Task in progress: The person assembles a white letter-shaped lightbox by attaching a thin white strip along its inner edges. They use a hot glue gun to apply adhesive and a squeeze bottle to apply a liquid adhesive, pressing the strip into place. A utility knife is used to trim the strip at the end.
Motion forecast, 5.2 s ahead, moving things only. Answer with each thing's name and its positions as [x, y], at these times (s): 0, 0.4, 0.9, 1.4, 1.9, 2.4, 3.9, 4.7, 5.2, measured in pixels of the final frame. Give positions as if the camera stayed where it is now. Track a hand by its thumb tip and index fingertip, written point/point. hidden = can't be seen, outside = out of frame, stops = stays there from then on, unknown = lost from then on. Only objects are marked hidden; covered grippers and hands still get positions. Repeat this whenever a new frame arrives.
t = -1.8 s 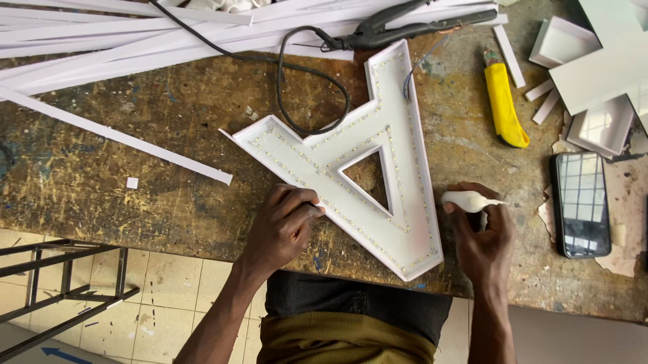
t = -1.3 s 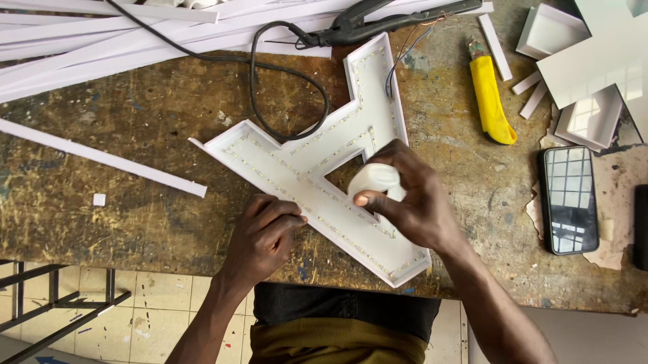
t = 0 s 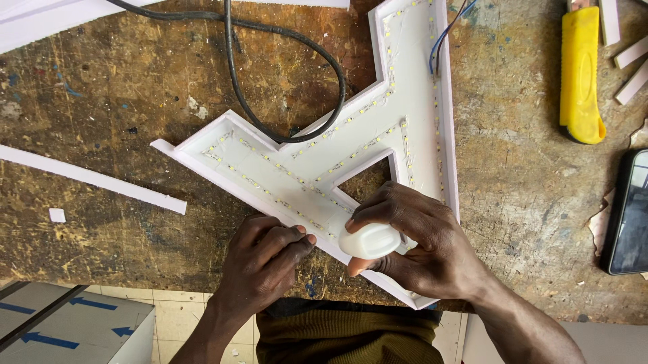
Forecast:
white letter A lightbox: [352, 150] [351, 148] [347, 152] [344, 166] [338, 170] [340, 164] [341, 163] [346, 164] [384, 168]
white squeeze glue bottle: [369, 241] [381, 251] [445, 208] [522, 196] [533, 202] stops
left hand: [298, 241]/[310, 238] [297, 237]/[311, 238] [299, 240]/[310, 240] [291, 246]/[307, 248] [313, 257]/[307, 256] [317, 255]/[309, 252] [269, 223]/[279, 230] [269, 226]/[282, 225] [312, 235]/[327, 235]
right hand: [354, 263]/[350, 230] [368, 271]/[363, 247] [431, 237]/[462, 198] [496, 207]/[536, 191] [413, 269]/[413, 265] [349, 274]/[352, 278] [354, 276]/[353, 277] [373, 309]/[386, 259] [452, 311]/[458, 273]

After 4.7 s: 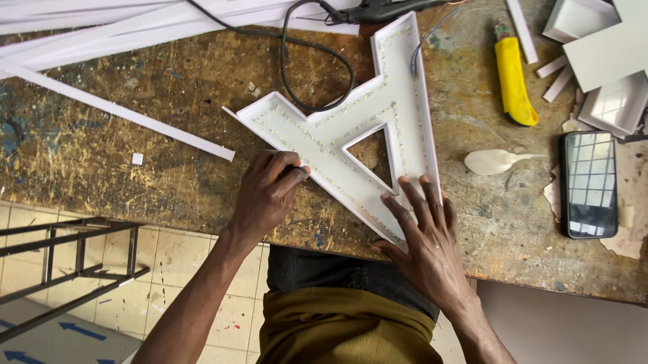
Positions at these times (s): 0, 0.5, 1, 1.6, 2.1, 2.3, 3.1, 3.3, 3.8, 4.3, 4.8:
white letter A lightbox: [356, 121] [383, 129] [390, 129] [390, 130] [392, 133] [392, 133] [393, 130] [393, 132] [390, 126] [389, 124] [387, 129]
white squeeze glue bottle: [492, 162] [492, 162] [492, 162] [410, 153] [399, 170] [398, 169] [412, 172] [424, 170] [440, 140] [501, 145] [505, 145]
left hand: [296, 174]/[307, 169] [327, 187]/[339, 183] [335, 187]/[345, 183] [340, 186]/[346, 186] [340, 188]/[347, 186] [342, 190]/[348, 186] [339, 186]/[347, 185] [341, 191]/[349, 185] [343, 182]/[346, 183] [340, 184]/[346, 184] [331, 189]/[340, 193]
right hand: [373, 247]/[384, 198] [441, 257]/[442, 214] [486, 185]/[520, 149] [396, 163]/[402, 139] [395, 161]/[394, 146] [393, 162]/[392, 147] [406, 164]/[404, 153] [416, 170]/[410, 150] [432, 150]/[433, 105] [493, 153]/[519, 132] [399, 189]/[396, 184]

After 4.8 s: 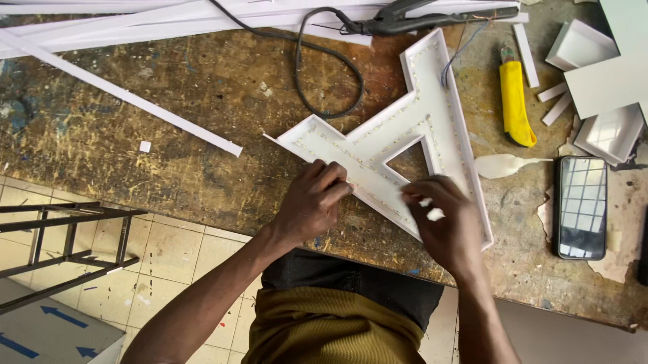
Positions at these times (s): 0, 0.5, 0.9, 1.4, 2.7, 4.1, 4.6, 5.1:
white letter A lightbox: [395, 138] [393, 135] [394, 139] [404, 136] [366, 130] [371, 118] stops
white squeeze glue bottle: [500, 165] [500, 165] [500, 165] [500, 165] [500, 165] [486, 82] [488, 74] [488, 74]
yellow utility knife: [514, 99] [514, 99] [514, 99] [514, 99] [514, 99] [514, 99] [514, 99] [519, 86]
left hand: [335, 191]/[344, 196] [338, 190]/[351, 191] [314, 173]/[327, 175] [338, 179]/[342, 192] [349, 203]/[356, 206] [362, 198]/[372, 198] [356, 204]/[370, 200] [328, 211]/[338, 202]
right hand: [403, 197]/[400, 191] [366, 191]/[372, 195] [366, 193]/[372, 198] [393, 193]/[394, 184] [459, 122]/[455, 111] [487, 118]/[466, 92] [535, 108]/[553, 91] [509, 115]/[532, 89]

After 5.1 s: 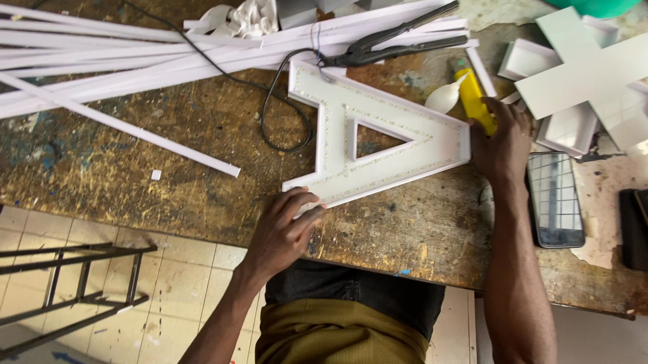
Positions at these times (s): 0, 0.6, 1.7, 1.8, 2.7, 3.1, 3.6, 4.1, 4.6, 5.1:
yellow utility knife: [473, 98] [474, 96] [476, 97] [481, 97] [363, 190] [361, 180] [364, 192] [360, 180] [356, 170] [356, 172]
left hand: [315, 219]/[322, 210] [307, 225]/[303, 222] [305, 224]/[311, 218] [307, 222]/[311, 219] [307, 215]/[307, 210] [311, 216]/[307, 204] [314, 220]/[308, 205] [316, 223]/[306, 205] [305, 225]/[309, 214] [308, 228]/[314, 215]
right hand: [470, 123]/[484, 100] [483, 119]/[486, 99] [482, 122]/[490, 95] [488, 123]/[494, 95] [391, 195]/[364, 178] [371, 186]/[354, 181] [373, 197]/[353, 192] [373, 194]/[331, 201] [357, 189]/[329, 198] [352, 187]/[327, 194]

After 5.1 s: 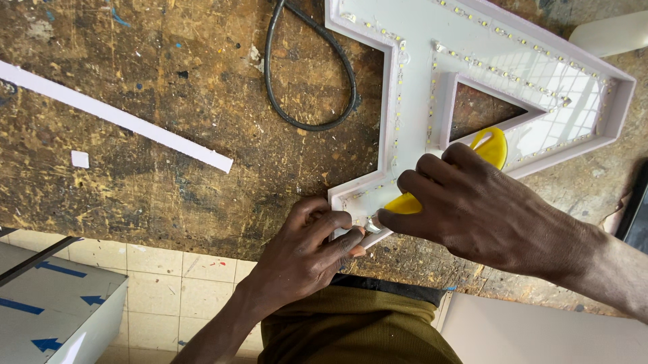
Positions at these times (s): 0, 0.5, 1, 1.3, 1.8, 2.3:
left hand: [346, 245]/[357, 231] [364, 251]/[358, 234] [360, 236]/[356, 229] [358, 236]/[355, 233] [349, 239]/[359, 231] [352, 237]/[360, 232]
right hand: [421, 199]/[383, 210] [435, 201]/[381, 210] [425, 207]/[378, 208] [447, 221]/[388, 213] [443, 205]/[392, 213] [444, 205]/[393, 211]

